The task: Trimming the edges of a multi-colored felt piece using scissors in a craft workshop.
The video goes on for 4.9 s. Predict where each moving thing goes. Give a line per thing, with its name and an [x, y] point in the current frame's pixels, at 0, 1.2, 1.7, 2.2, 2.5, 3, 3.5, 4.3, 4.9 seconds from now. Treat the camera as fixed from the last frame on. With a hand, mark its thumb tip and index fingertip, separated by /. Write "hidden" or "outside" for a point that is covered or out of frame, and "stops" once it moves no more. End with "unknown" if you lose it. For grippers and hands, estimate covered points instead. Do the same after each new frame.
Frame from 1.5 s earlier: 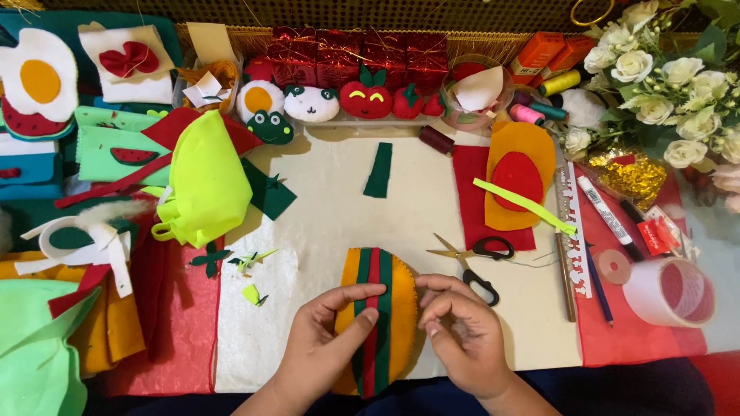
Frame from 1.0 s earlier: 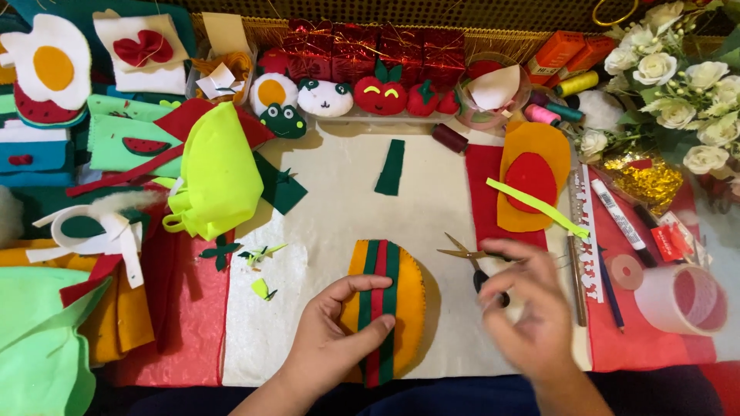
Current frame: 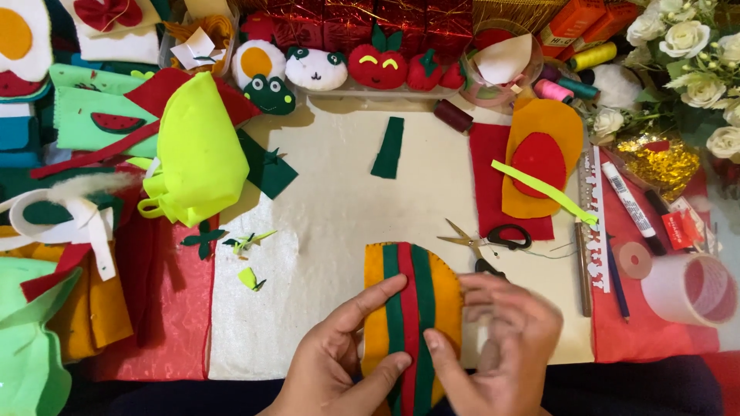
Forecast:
orange half-round felt piece: [412, 326] [413, 334] [418, 337] [420, 338] [421, 339] [421, 337] [407, 330] stops
long dark green felt strip: [394, 324] [395, 331] [406, 335] [406, 336] [410, 336] [407, 335] [403, 331] [398, 331] [395, 327]
red felt strip: [410, 324] [412, 332] [422, 335] [424, 336] [427, 336] [427, 335] [419, 331] [415, 330] [410, 327]
long dark green felt strip: [427, 324] [429, 330] [439, 328] [441, 332] [444, 335] [445, 334] [432, 333] [428, 331] [424, 328]
left hand: [410, 360]/[407, 277] [402, 351]/[410, 282] [409, 359]/[417, 292] [411, 362]/[421, 294] [414, 362]/[425, 297] [411, 361]/[422, 296] [408, 352]/[420, 314] [412, 352]/[417, 301] [409, 349]/[414, 300]
right hand: [433, 334]/[465, 300] [416, 348]/[417, 337] [423, 344]/[423, 343] [429, 350]/[428, 348] [432, 345]/[434, 347] [446, 347]/[436, 342] [446, 344]/[447, 342] [449, 335]/[443, 332] [500, 311]/[480, 311]

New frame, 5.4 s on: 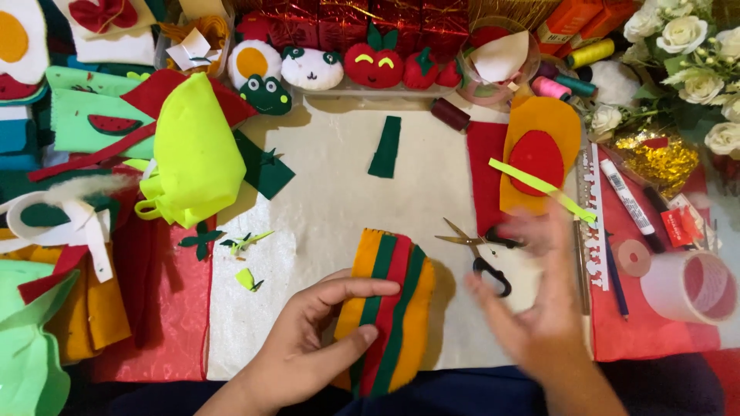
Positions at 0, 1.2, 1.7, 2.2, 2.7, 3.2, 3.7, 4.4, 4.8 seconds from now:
orange half-round felt piece: [385, 312] [391, 288] [390, 288] [393, 289] [393, 289] [393, 289] [393, 289] [393, 289] [385, 289]
long dark green felt strip: [369, 312] [389, 274] [389, 273] [390, 276] [390, 276] [390, 276] [390, 276] [392, 275] [384, 273]
red felt strip: [385, 314] [394, 286] [395, 285] [396, 287] [396, 287] [396, 287] [396, 287] [397, 288] [386, 286]
long dark green felt strip: [399, 317] [400, 299] [401, 298] [404, 299] [403, 301] [403, 301] [403, 301] [403, 301] [387, 299]
left hand: [378, 328]/[399, 290] [431, 381]/[383, 270] [431, 381]/[383, 270] [432, 370]/[406, 274] [433, 368]/[404, 283] [392, 305]/[388, 306] [391, 306]/[390, 303] [383, 306]/[378, 296] [351, 318]/[344, 262]
right hand: [472, 281]/[535, 214] [425, 305]/[400, 283] [434, 303]/[408, 293] [443, 292]/[419, 286] [438, 306]/[415, 294] [428, 304]/[411, 301] [429, 305]/[404, 286] [439, 300]/[420, 283] [448, 295]/[442, 258]

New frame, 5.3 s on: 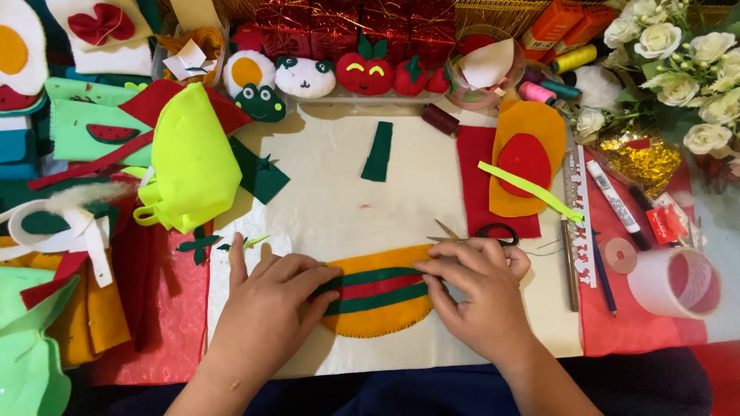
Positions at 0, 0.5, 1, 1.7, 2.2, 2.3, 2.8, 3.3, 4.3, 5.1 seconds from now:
long dark green felt strip: [375, 276] [375, 266] [373, 250] stops
red felt strip: [376, 289] [374, 281] [374, 281] [373, 280] [373, 281] [373, 281] [377, 277] [368, 253] [371, 259] [371, 259]
left hand: [330, 293]/[335, 273] [312, 273]/[330, 264] [307, 268]/[314, 253] [325, 292]/[331, 280] [329, 282]/[323, 276] [338, 299]/[325, 279] [329, 292]/[321, 287] [309, 258]/[291, 253] [331, 314]/[332, 286] [318, 306]/[307, 295]
right hand: [428, 275]/[415, 263] [440, 258]/[425, 247] [435, 236]/[424, 230] [429, 262]/[416, 255] [427, 244]/[423, 230] [427, 244]/[423, 232] [426, 244]/[422, 234] [433, 241]/[429, 230] [427, 290]/[410, 248] [428, 283]/[417, 226]

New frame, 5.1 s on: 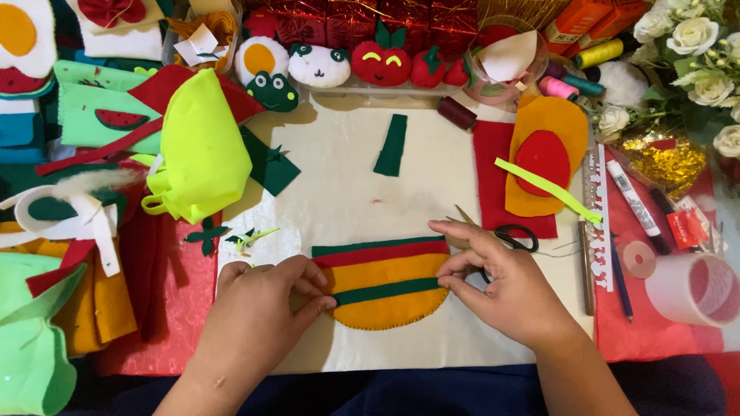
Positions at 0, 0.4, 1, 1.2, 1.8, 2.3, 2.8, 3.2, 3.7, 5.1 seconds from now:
left hand: [329, 301]/[318, 290] [447, 409]/[426, 310] [414, 415]/[414, 297] [409, 414]/[415, 297] [409, 408]/[407, 295] [408, 372]/[395, 303] [430, 404]/[394, 328] [417, 392]/[406, 335] [411, 395]/[383, 351] [403, 415]/[405, 380]
right hand: [443, 282]/[433, 223] [443, 282]/[427, 240] [438, 279]/[425, 244] [443, 280]/[431, 240] [445, 280]/[429, 242] [409, 378]/[415, 303] [444, 364]/[427, 310] [448, 382]/[436, 320] [436, 384]/[442, 306] outside/[497, 396]

